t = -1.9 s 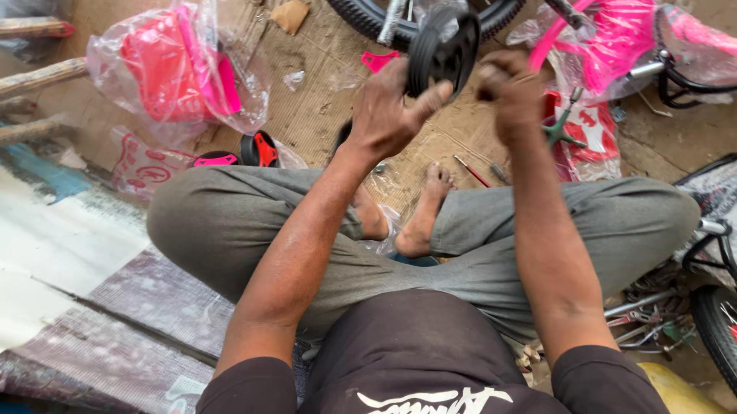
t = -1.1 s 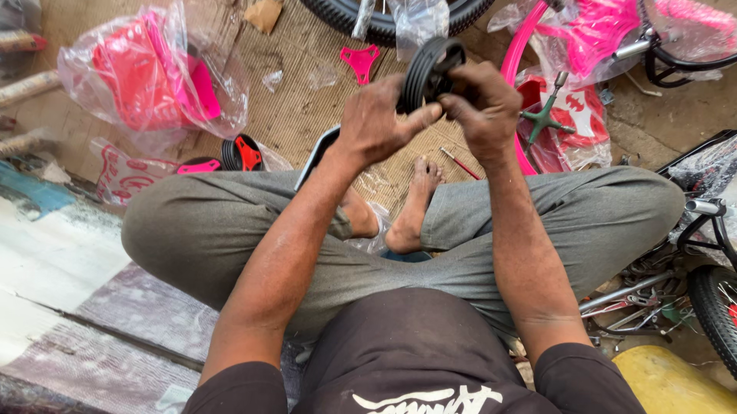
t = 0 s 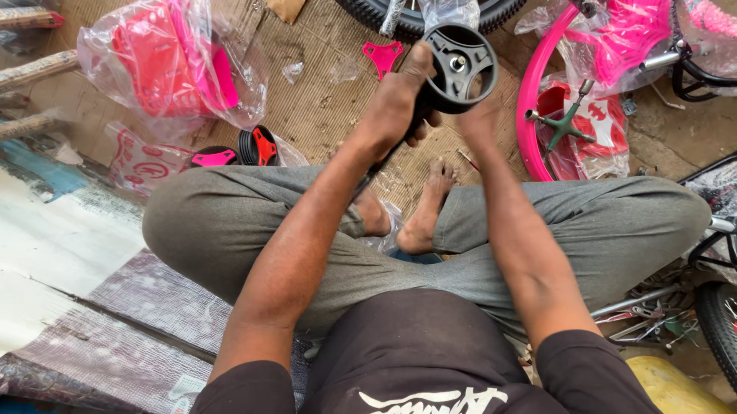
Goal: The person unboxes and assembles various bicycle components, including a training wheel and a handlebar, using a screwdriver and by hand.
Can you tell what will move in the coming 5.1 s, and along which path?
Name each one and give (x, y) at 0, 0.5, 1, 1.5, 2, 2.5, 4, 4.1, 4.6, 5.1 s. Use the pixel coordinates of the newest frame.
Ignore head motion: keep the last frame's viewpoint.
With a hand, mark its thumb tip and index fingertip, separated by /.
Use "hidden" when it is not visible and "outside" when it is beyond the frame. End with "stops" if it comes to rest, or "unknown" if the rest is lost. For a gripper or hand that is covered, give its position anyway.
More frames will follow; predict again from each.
black training wheel with metal bracket: (456, 69) (470, 99) (466, 123) (455, 144) (451, 152) (449, 142) (448, 104) (447, 99) (451, 104) (432, 109)
red-handled screwdriver: (474, 166) (474, 166) (474, 166) (474, 166) (474, 166) (474, 166) (474, 166) (474, 166) (518, 163) (565, 159)
left hand: (418, 57)/(433, 114) (467, 119)/(446, 115) (444, 87)/(433, 147) (441, 93)/(424, 155) (437, 100)/(424, 160) (449, 113)/(418, 163) (445, 115)/(433, 89) (444, 108)/(431, 92) (440, 107)/(434, 89) (429, 112)/(409, 89)
right hand: (458, 96)/(456, 87) (499, 106)/(508, 90) (496, 105)/(497, 98) (464, 133)/(464, 123) (457, 144)/(454, 133) (458, 143)/(453, 130) (491, 101)/(486, 89) (489, 106)/(488, 99) (473, 137)/(473, 130) (487, 126)/(482, 111)

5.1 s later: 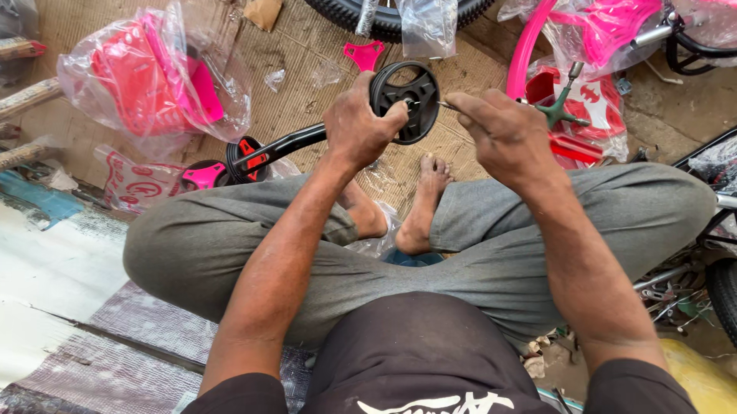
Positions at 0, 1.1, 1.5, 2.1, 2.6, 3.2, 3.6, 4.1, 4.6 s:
black training wheel with metal bracket: (405, 102) (393, 114) (395, 108) (400, 106) (398, 103) (396, 101) (395, 102) (399, 104) (405, 110)
red-handled screwdriver: (541, 139) (500, 158) (498, 182) (462, 190) (452, 195) (438, 197) (436, 194) (441, 200) hidden
left hand: (401, 106)/(381, 85) (397, 117)/(371, 106) (396, 115)/(370, 102) (402, 119)/(380, 103) (405, 115)/(378, 97) (401, 116)/(377, 104) (402, 117)/(377, 104) (405, 118)/(379, 105) (405, 121)/(383, 97)
right hand: (460, 114)/(452, 99) (435, 142)/(423, 122) (420, 137)/(415, 119) (424, 127)/(417, 127) (415, 123)/(411, 125) (412, 123)/(411, 128) (411, 118)/(410, 124) (412, 120)/(411, 125) (423, 127)/(425, 120)

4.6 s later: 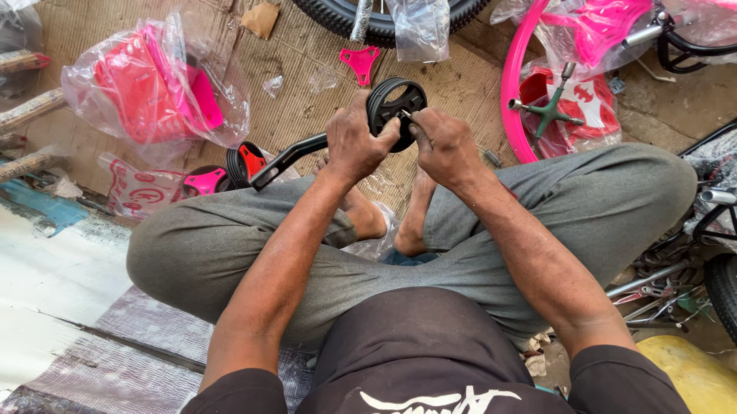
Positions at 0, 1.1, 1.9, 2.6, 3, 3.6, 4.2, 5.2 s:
black training wheel with metal bracket: (396, 113) (374, 60) (401, 77) (412, 86) (415, 92) (418, 105) (389, 71) (395, 103)
pink triangular hub cap: (359, 62) hidden (402, 84) (416, 91) (417, 100) (423, 108) (390, 70) (388, 106)
left hand: (396, 123)/(374, 100) (303, 32)/(338, 35) (352, 47)/(370, 59) (400, 82)/(386, 54) (397, 82)/(387, 59) (437, 127)/(393, 70) (397, 86)/(366, 64) (409, 109)/(388, 70)
right hand: (414, 129)/(416, 122) (346, 75)/(346, 57) (415, 71)/(414, 54) (435, 63)/(438, 48) (440, 75)/(437, 49) (450, 89)/(441, 56) (437, 62)/(429, 35) (409, 96)/(414, 62)

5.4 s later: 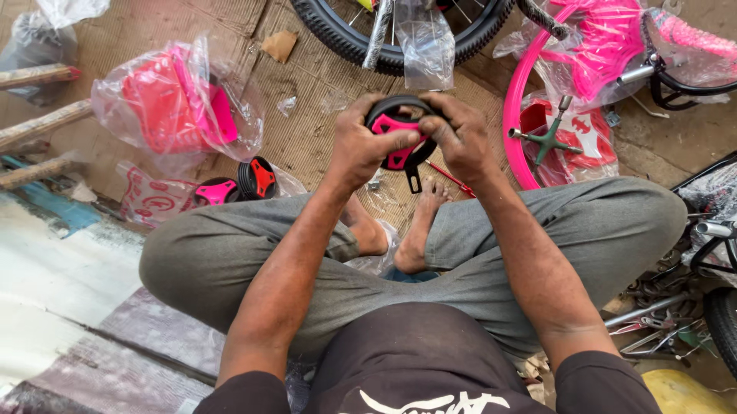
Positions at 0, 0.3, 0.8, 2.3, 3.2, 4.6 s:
black training wheel with metal bracket: (402, 131) (238, 55) (116, 220) (243, 136) stops
pink triangular hub cap: (396, 137) (246, 55) (121, 218) hidden hidden hidden
white plastic parts bag: hidden hidden hidden outside (416, 111) (406, 180)
left hand: (418, 136)/(401, 107) (313, 77)/(293, 57) (131, 201)/(101, 201) (345, 138)/(325, 121) (422, 129)/(399, 112) (399, 175)/(395, 167)
right hand: (422, 121)/(419, 99) (453, 62)/(416, 61) (424, 111)/(428, 103) outside (440, 122)/(440, 122) (412, 161)/(413, 145)

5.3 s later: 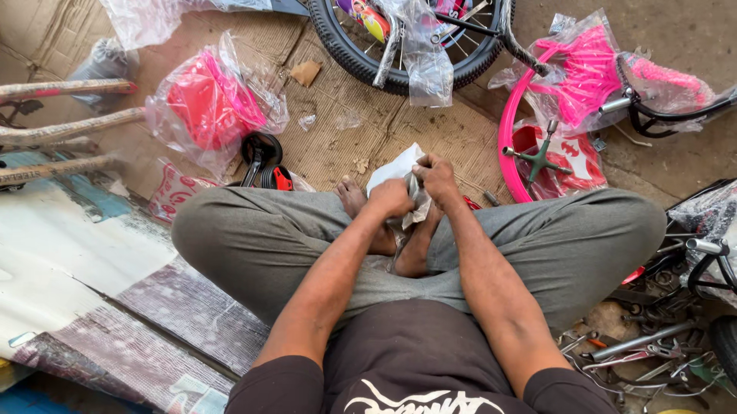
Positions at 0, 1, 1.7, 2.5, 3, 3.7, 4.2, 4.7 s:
white plastic parts bag: (400, 182) (403, 175) (404, 161) (404, 167) (399, 175) (412, 179) (410, 157) (409, 153)
left hand: (409, 200)/(404, 191) (416, 200)/(412, 179) (421, 187)/(417, 152) (413, 185)/(410, 180) (415, 192)/(409, 193) (382, 189)/(376, 190) (384, 193)/(372, 178) (390, 169)/(372, 153)
right hand: (413, 169)/(415, 169) (424, 161)/(424, 161) (425, 154)/(423, 155) (415, 168)/(419, 172) (430, 167)/(435, 164) (470, 153)/(471, 154) (444, 161)/(443, 157) (428, 168)/(437, 160)

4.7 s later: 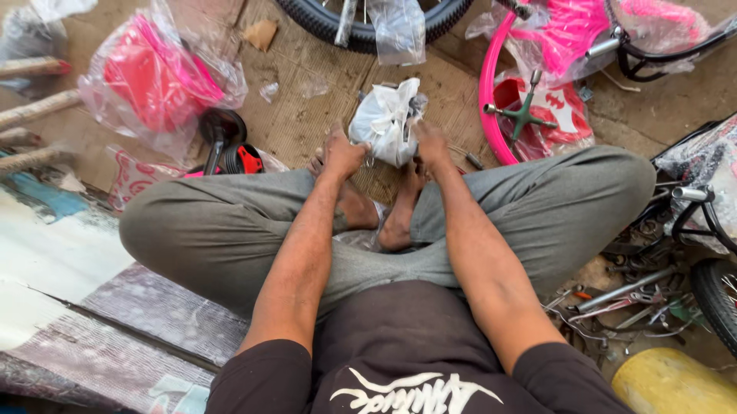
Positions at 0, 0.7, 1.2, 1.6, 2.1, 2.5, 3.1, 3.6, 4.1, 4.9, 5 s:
white plastic parts bag: (386, 123) (385, 127) (387, 127) (388, 128) (371, 129) (375, 130) (378, 127) (399, 90) (366, 91) (108, 191) (80, 176)
clear packet of metal fittings: hidden hidden hidden hidden hidden hidden hidden hidden hidden (372, 144) (387, 141)
left hand: (367, 143)/(346, 127) (359, 122)/(352, 125) (366, 143)/(356, 141) (381, 136)/(373, 138) (370, 146)/(356, 141) (364, 136)/(350, 135) (358, 121)/(345, 121) (374, 111)/(369, 87) (376, 124)/(352, 87) (135, 186)/(106, 180) (111, 147)/(82, 143)
right hand: (408, 137)/(416, 127) (416, 129)/(422, 115) (418, 125)/(425, 125) (416, 142)/(422, 143) (399, 137)/(404, 120) (408, 126)/(406, 122) (412, 120)/(417, 112) (386, 117)/(383, 108) (375, 118)/(368, 111) (379, 152)/(381, 124) (388, 134)/(390, 119)

